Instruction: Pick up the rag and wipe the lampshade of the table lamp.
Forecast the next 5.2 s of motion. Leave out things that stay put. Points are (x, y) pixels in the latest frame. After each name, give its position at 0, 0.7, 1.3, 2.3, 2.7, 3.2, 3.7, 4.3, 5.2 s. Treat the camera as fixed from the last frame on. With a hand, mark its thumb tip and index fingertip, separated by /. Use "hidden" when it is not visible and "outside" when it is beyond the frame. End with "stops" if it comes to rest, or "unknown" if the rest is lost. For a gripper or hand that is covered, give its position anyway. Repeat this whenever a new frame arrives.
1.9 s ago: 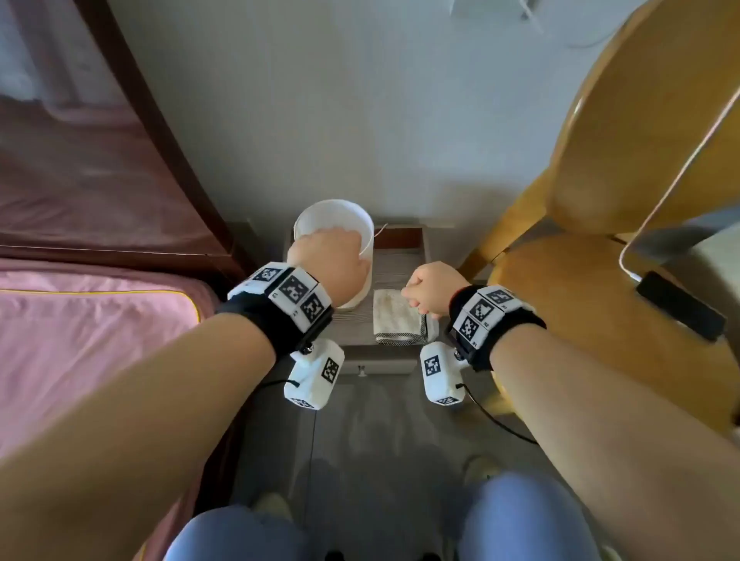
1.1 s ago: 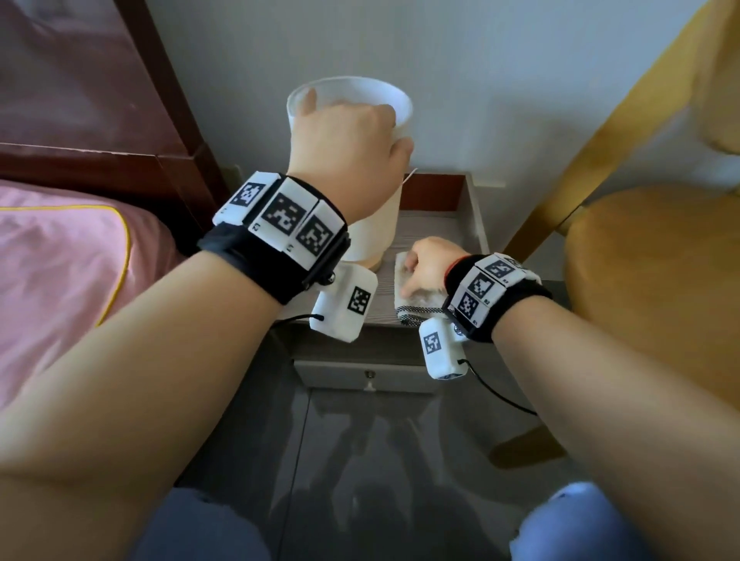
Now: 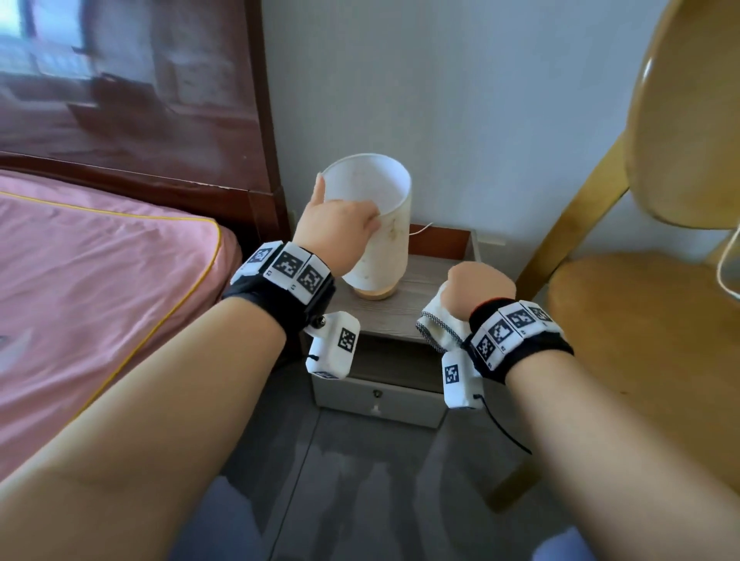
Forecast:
table lamp with white shade: (372, 226) (367, 223) (370, 211) (373, 215) (366, 216) (359, 212) (351, 222) (338, 223) (345, 230)
white rag with checkered trim: (442, 320) (441, 278) (400, 290) (398, 261) (413, 248) (393, 240) (423, 262) (364, 240) (408, 240)
left hand: (371, 207)/(365, 224) (361, 213)/(359, 227) (372, 203)/(380, 207) (371, 209)/(386, 206) (359, 202)/(378, 198) (375, 199)/(377, 211) (346, 199)/(326, 214) (350, 196)/(343, 212) (346, 197)/(332, 212)
right hand: (452, 285)/(455, 294) (453, 249)/(482, 238) (382, 258)/(382, 253) (408, 243)/(396, 221) (431, 220)/(426, 206) (395, 251)/(400, 195) (433, 245)/(433, 218) (376, 257)/(363, 200) (425, 231)/(412, 198)

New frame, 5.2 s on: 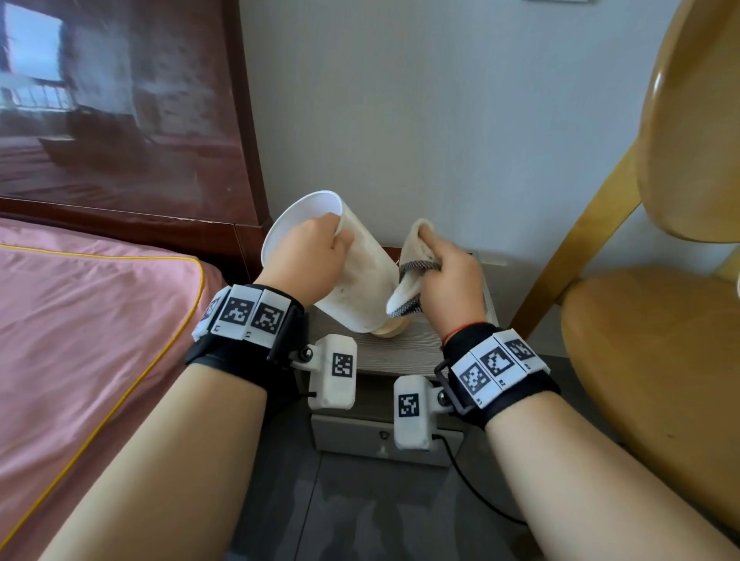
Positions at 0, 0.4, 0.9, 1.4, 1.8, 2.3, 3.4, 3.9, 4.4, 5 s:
table lamp with white shade: (345, 266) (332, 260) (358, 262) (358, 256) (356, 256) (370, 259) (381, 261) (378, 260) stops
white rag with checkered trim: (413, 271) (372, 261) (422, 325) (400, 243) (405, 290) (428, 232) (430, 255) (441, 305) (432, 279) (427, 274)
left hand: (343, 229)/(329, 247) (355, 227)/(349, 245) (345, 241)/(365, 230) (368, 227)/(359, 251) (370, 229)/(365, 249) (375, 238)/(364, 260) (393, 251)/(375, 270) (391, 240)/(378, 262) (364, 230)/(357, 253) (380, 238)/(367, 270)
right hand: (433, 261)/(415, 226) (373, 290)/(372, 218) (433, 309)/(420, 292) (415, 254)/(401, 204) (410, 299)/(403, 253) (441, 236)/(435, 188) (434, 259)/(411, 210) (456, 294)/(435, 276) (445, 277)/(422, 237) (440, 279)/(414, 248)

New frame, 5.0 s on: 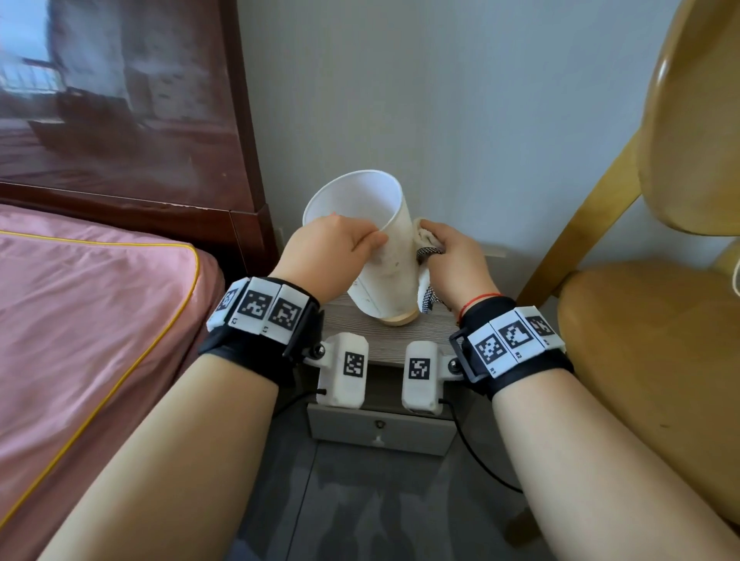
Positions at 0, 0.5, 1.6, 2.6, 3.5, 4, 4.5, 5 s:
table lamp with white shade: (372, 245) (369, 257) (352, 263) (360, 264) (363, 263) (369, 263) (359, 266) (362, 257)
white rag with checkered trim: (425, 264) (420, 247) (426, 260) (440, 267) (419, 284) (422, 240) (398, 264) (434, 295)
left hand: (379, 227)/(366, 259) (375, 205)/(354, 239) (336, 194)/(325, 234) (356, 200)/(341, 237) (364, 204)/(350, 241) (369, 207)/(351, 242) (363, 208)/(353, 244) (346, 228)/(343, 255)
right hand: (439, 269)/(412, 237) (435, 255)/(410, 211) (443, 254)/(419, 230) (461, 258)/(450, 233) (428, 287)/(409, 252) (446, 237)/(424, 230) (396, 269)/(387, 235) (433, 277)/(440, 249)

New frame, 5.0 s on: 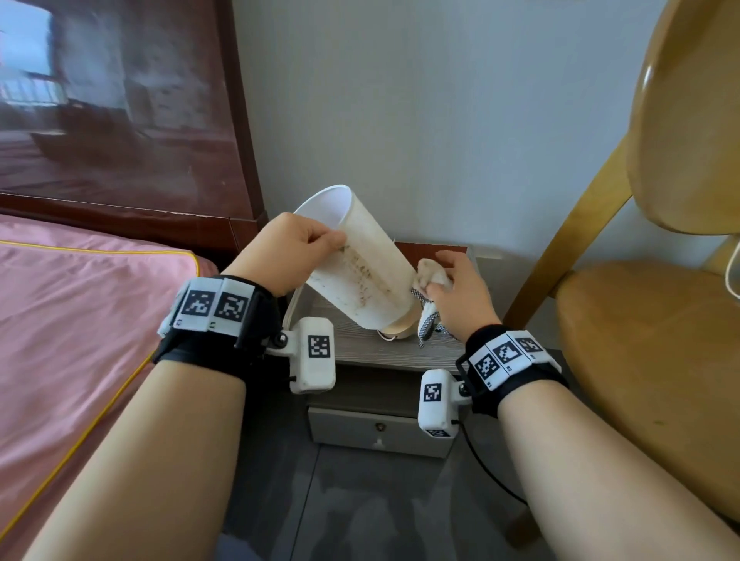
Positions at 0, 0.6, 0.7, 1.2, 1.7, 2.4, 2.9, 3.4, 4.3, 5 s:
table lamp with white shade: (358, 261) (355, 258) (355, 258) (354, 257) (356, 256) (354, 258) (356, 257) (354, 256) (358, 257) (343, 256)
white rag with checkered trim: (431, 297) (408, 262) (395, 266) (399, 261) (407, 267) (392, 262) (393, 262) (400, 281) (415, 322) (362, 240)
left hand: (343, 234)/(340, 259) (365, 231)/(373, 246) (365, 235)/(378, 246) (368, 231)/(370, 254) (362, 232)/(369, 252) (365, 235)/(368, 253) (365, 236)/(375, 252) (361, 230)/(366, 249) (362, 227)/(356, 252) (343, 225)/(353, 245)
right hand: (430, 280)/(437, 253) (421, 229)/(414, 222) (404, 228)/(394, 226) (397, 225)/(403, 213) (400, 239)/(401, 233) (380, 228)/(386, 219) (380, 232)/(385, 221) (398, 249)/(398, 247) (416, 298)/(407, 297) (366, 257)/(353, 215)

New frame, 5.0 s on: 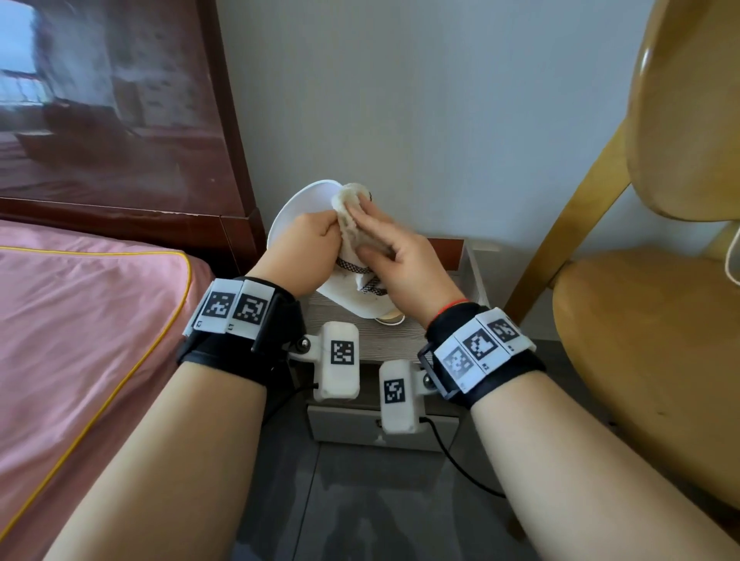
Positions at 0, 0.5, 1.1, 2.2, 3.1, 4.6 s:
table lamp with white shade: (338, 252) (350, 252) (346, 251) (352, 253) (357, 255) (359, 254)
white rag with checkered trim: (356, 235) (417, 300) (378, 228) (410, 242) (411, 292) (425, 286)
left hand: (336, 220)/(347, 241) (351, 213)/(350, 243) (358, 217)/(360, 247) (350, 229)/(355, 202) (356, 238)/(370, 214) (366, 243)/(390, 227)
right hand: (361, 252)/(346, 210) (429, 300)/(419, 284) (385, 224)/(378, 187) (436, 233)/(407, 202) (416, 274)/(392, 263) (437, 278)/(422, 253)

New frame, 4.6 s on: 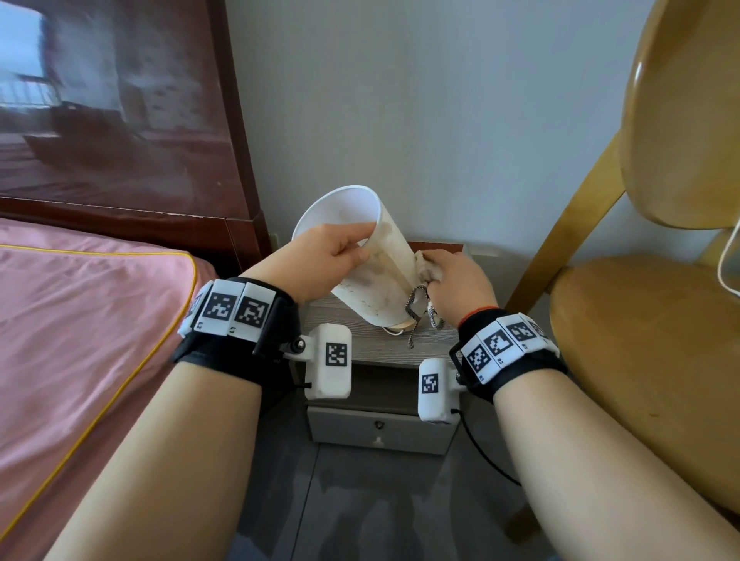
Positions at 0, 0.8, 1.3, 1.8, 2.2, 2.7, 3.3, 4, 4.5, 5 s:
white rag with checkered trim: (424, 289) (421, 256) (414, 250) (402, 219) (429, 266) (420, 237) (415, 260) (416, 217) (408, 256) (423, 263)
left hand: (368, 246)/(391, 231) (369, 245)/(387, 238) (370, 245)/(376, 248) (382, 244)/(402, 242) (394, 250)/(401, 254) (372, 238)/(374, 255) (379, 234)/(376, 251) (360, 255)/(369, 267) (364, 249)/(363, 260) (356, 236)/(337, 262)
right hand: (436, 281)/(422, 257) (412, 249)/(410, 230) (410, 250)/(407, 214) (414, 231)/(395, 187) (441, 281)/(418, 245) (430, 239)/(414, 207) (425, 275)/(407, 243) (437, 237)/(413, 191) (416, 275)/(398, 237) (429, 262)/(418, 237)

